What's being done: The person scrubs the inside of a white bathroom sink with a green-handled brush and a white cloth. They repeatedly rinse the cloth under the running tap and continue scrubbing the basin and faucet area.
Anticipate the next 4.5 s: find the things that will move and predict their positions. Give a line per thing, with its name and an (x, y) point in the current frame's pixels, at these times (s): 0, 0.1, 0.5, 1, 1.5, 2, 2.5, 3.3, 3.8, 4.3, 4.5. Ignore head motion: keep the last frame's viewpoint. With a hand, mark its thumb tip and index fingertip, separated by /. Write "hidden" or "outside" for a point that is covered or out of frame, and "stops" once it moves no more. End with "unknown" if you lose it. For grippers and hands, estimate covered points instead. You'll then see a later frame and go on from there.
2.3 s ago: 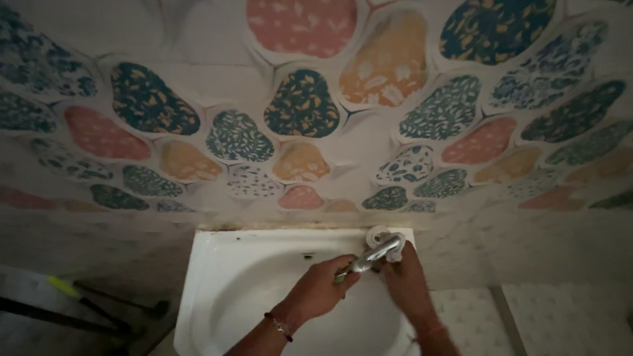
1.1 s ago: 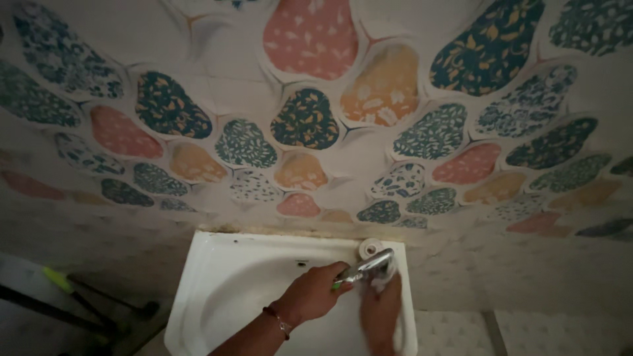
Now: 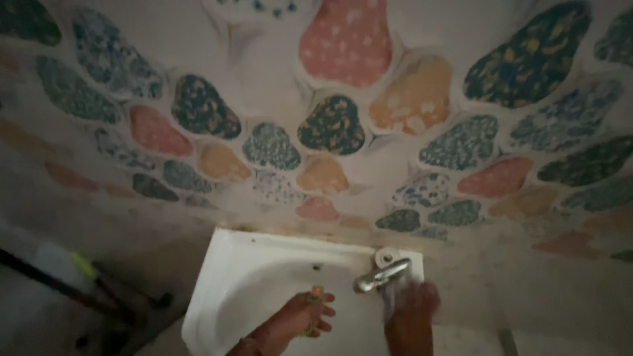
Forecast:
white cloth: (396, 290) (388, 288) (332, 316) (292, 305) (297, 306) (295, 296) (302, 304) (293, 311) (293, 304) (322, 300) (323, 294)
small green packet: (315, 308) (315, 308) (311, 317) (279, 292) (284, 291) (280, 283) (288, 285) (279, 290) (277, 286) (305, 280) (307, 278)
left hand: (324, 294)/(330, 302) (330, 306)/(334, 302) (324, 303)/(330, 311) (290, 290)/(292, 299) (296, 281)/(306, 293) (295, 279)/(303, 284) (302, 280)/(307, 294) (284, 285)/(297, 299) (282, 283)/(294, 296) (318, 279)/(325, 286) (320, 276)/(326, 280)
right hand: (394, 304)/(399, 285) (388, 304)/(393, 288) (332, 331)/(338, 301) (373, 268)/(390, 265) (375, 259)/(391, 260) (379, 280)/(381, 258) (367, 296)/(359, 290) (317, 305)/(315, 303) (345, 297)/(340, 287) (370, 288)/(368, 277) (369, 295)/(364, 286)

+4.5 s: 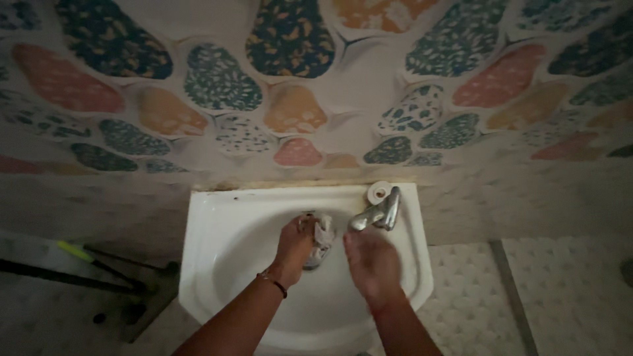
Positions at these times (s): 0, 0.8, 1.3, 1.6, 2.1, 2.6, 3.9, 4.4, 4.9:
white cloth: (320, 238) (345, 245) (319, 238) (321, 240) (343, 243) (329, 246) (333, 252) (302, 252) (282, 257)
small green packet: (301, 225) (327, 226) (298, 226) (298, 230) (325, 224) (308, 228) (310, 238) (277, 242) (254, 249)
left hand: (314, 222)/(322, 224) (343, 222)/(339, 218) (313, 217)/(314, 226) (314, 222)/(315, 229) (341, 223)/(333, 222) (326, 222)/(324, 226) (327, 232)/(326, 235) (293, 230)/(291, 235) (269, 239)/(272, 244)
right hand: (367, 232)/(361, 224) (405, 242)/(396, 239) (367, 212)/(361, 211) (351, 239)/(344, 238) (379, 206)/(370, 188) (368, 256)/(362, 252) (392, 280)/(396, 235) (340, 250)/(347, 239) (366, 220)/(359, 218)

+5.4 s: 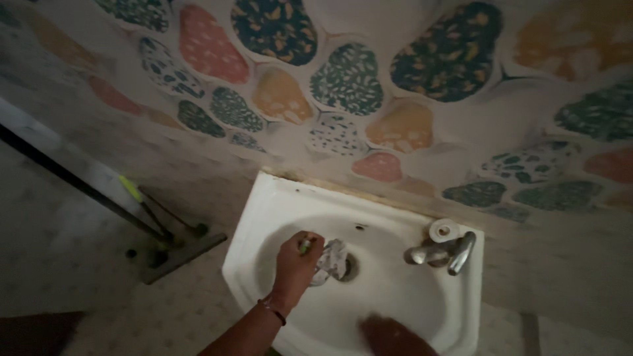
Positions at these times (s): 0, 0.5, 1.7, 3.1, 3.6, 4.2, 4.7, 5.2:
white cloth: (330, 261) (321, 241) (308, 243) (302, 246) (351, 241) (316, 248) (325, 251) (387, 248)
small green packet: (305, 245) (292, 230) (283, 233) (263, 232) (274, 240) (295, 246) (303, 249) (370, 246)
left hand: (324, 239)/(324, 244) (313, 219)/(314, 222) (302, 225)/(305, 228) (271, 227)/(279, 229) (285, 233)/(294, 237) (320, 251)/(319, 245) (329, 257)/(326, 252) (392, 260)/(380, 235)
right hand: (383, 284)/(374, 289) (345, 271)/(346, 258) (414, 257)/(408, 253) (296, 257)/(312, 228) (340, 233)/(350, 225) (387, 253)/(392, 258) (400, 249)/(389, 258) (443, 277)/(455, 281)

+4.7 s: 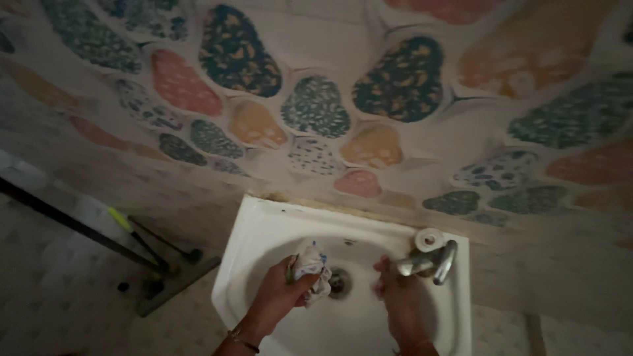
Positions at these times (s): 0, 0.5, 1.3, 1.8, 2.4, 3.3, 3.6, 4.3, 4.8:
white cloth: (312, 269) (373, 260) (371, 245) (377, 237) (354, 251) (367, 288) (438, 296) (434, 288) (421, 286)
small green packet: (291, 269) (356, 260) (353, 250) (357, 245) (327, 253) (332, 280) stops
left hand: (317, 275)/(314, 270) (378, 272)/(365, 248) (377, 268)/(362, 241) (374, 256)/(364, 237) (361, 257)/(351, 243) (327, 268)/(321, 243) (406, 283)/(410, 262) (415, 281)/(419, 261) (407, 279)/(409, 265)
right hand: (386, 260)/(377, 270) (428, 284)/(441, 286) (430, 255)/(407, 256) (428, 241)/(422, 248) (369, 304)/(376, 278) (372, 305)/(387, 278) (435, 311)/(458, 291) (432, 281)/(453, 276) (422, 300)/(427, 266)

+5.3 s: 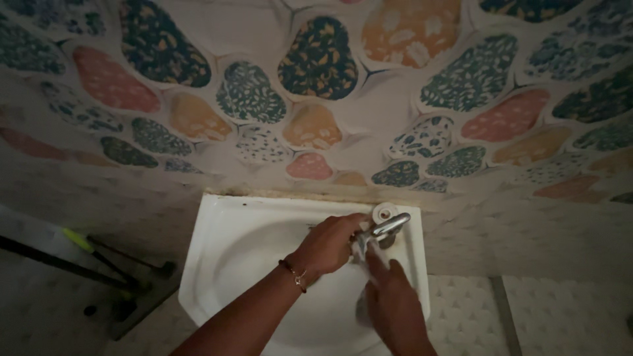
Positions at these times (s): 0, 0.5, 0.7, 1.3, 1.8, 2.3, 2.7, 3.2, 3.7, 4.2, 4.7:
white cloth: (365, 251) (377, 242) (365, 246) (365, 247) (353, 265) (386, 236) (387, 232) (375, 214) (372, 238) (375, 247) (370, 251)
left hand: (361, 245)/(373, 220) (357, 248)/(360, 234) (355, 242)/(368, 226) (353, 249)/(375, 220) (351, 248)/(357, 220) (384, 201)/(377, 203) (377, 201)/(379, 204) (374, 216)/(376, 208) (365, 247)/(361, 226) (361, 244)/(358, 233) (362, 247)/(359, 221)
right hand: (373, 281)/(373, 246) (388, 266)/(385, 230) (381, 280)/(375, 237) (375, 274)/(375, 230) (355, 277)/(367, 242) (382, 241)/(389, 206) (386, 236)/(388, 210) (395, 230)/(400, 202) (394, 257)/(404, 238) (391, 253)/(394, 236) (380, 269)/(379, 232)

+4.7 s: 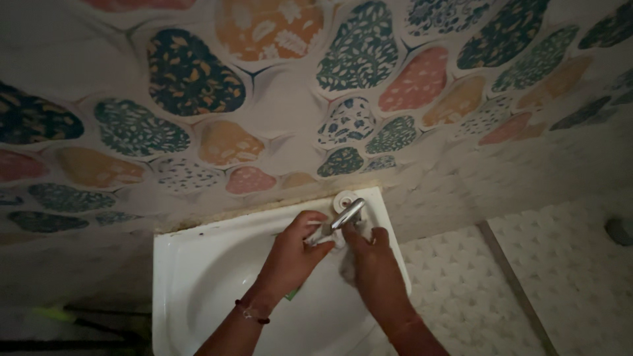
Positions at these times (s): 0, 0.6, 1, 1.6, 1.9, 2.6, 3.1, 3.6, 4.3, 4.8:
white cloth: (342, 247) (338, 245) (355, 235) (349, 232) (341, 237) (330, 241) (330, 242) (332, 229) (335, 230) (332, 239)
left hand: (332, 245)/(324, 220) (323, 249)/(327, 230) (322, 239)/(320, 219) (334, 242)/(331, 221) (333, 238)/(337, 224) (316, 251)/(320, 215) (320, 249)/(322, 219) (326, 242)/(320, 216) (330, 243)/(325, 215) (331, 247)/(326, 227)
right hand: (357, 261)/(347, 225) (356, 248)/(346, 231) (382, 235)/(386, 207) (359, 233)/(369, 205) (353, 229)/(365, 204) (336, 228)/(326, 231) (342, 224)/(328, 228) (340, 219)/(330, 224) (342, 215)/(329, 224) (343, 221)/(327, 230)

